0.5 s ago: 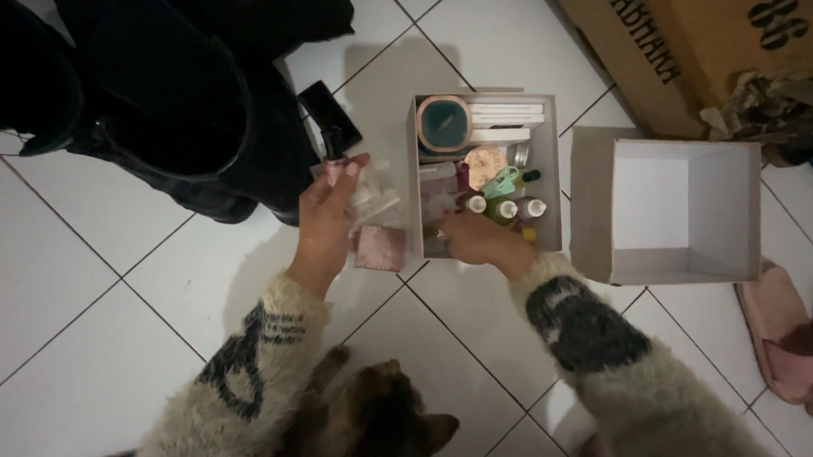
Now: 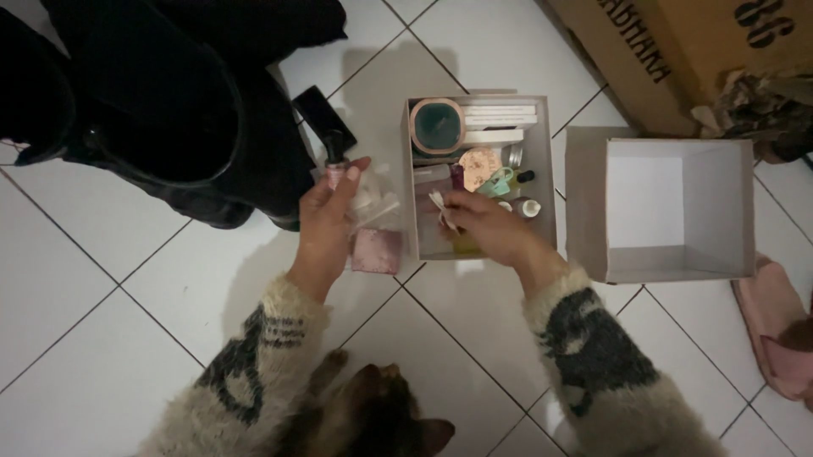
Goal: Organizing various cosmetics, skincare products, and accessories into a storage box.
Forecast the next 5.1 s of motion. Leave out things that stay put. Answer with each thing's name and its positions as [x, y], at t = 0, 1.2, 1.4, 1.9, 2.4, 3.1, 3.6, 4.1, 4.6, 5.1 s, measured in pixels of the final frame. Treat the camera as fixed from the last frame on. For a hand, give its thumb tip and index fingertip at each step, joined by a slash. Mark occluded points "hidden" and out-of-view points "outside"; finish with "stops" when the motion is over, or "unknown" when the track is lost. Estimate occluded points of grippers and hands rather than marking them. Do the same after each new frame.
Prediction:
pink nail polish bottle with black cap: [335, 161] [344, 163] [314, 164] [302, 224] [261, 284] [294, 268] [283, 272] [293, 276] [307, 277] [312, 275]
clear plastic case with white contents: [368, 202] [379, 199] [354, 202] [352, 250] [319, 291] [351, 274] [340, 274] [349, 277] [359, 281] [365, 277]
small slim white cosmetic tube: [441, 207] [453, 162] hidden hidden hidden [405, 192] [436, 174] hidden hidden hidden
left hand: [354, 173]/[369, 165] [362, 174]/[380, 168] [333, 177]/[352, 169] [328, 236]/[337, 221] [279, 285]/[305, 259] [309, 276]/[330, 252] [296, 279]/[309, 259] [309, 281]/[327, 257] [323, 283]/[340, 257] [325, 280]/[342, 252]
right hand: [446, 214]/[432, 211] [443, 187]/[435, 172] [436, 194]/[436, 182] [425, 189]/[430, 182] [400, 222]/[389, 206] [396, 215]/[388, 204] [429, 190]/[427, 181] [414, 215]/[398, 201] [412, 207]/[404, 191] [402, 210]/[397, 197]

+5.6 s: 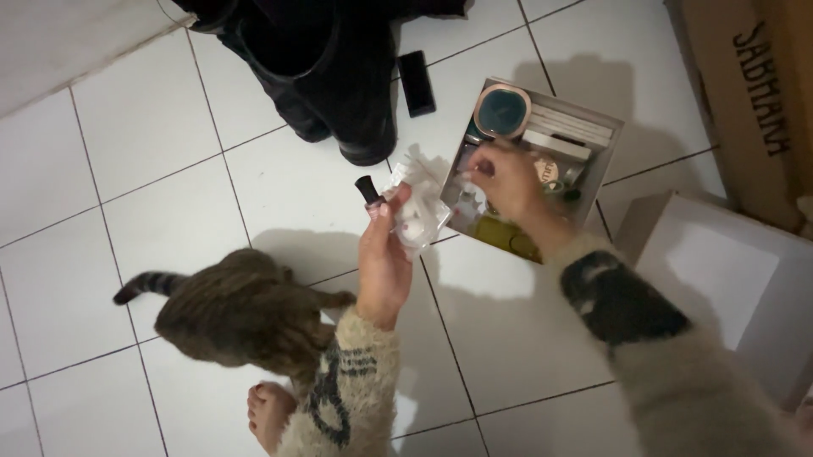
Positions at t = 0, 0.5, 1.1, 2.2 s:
pink nail polish bottle with black cap: [373, 202] [363, 197] [448, 194] [460, 175]
clear plastic case with white contents: [418, 218] [410, 209] [426, 210] [389, 201]
left hand: [382, 207]/[401, 191] [373, 201]/[397, 186] [461, 218]/[447, 191] [411, 216]/[361, 181]
right hand: [462, 177]/[467, 172] [479, 192]/[486, 185] [457, 201]/[454, 174] [472, 173]/[470, 161]

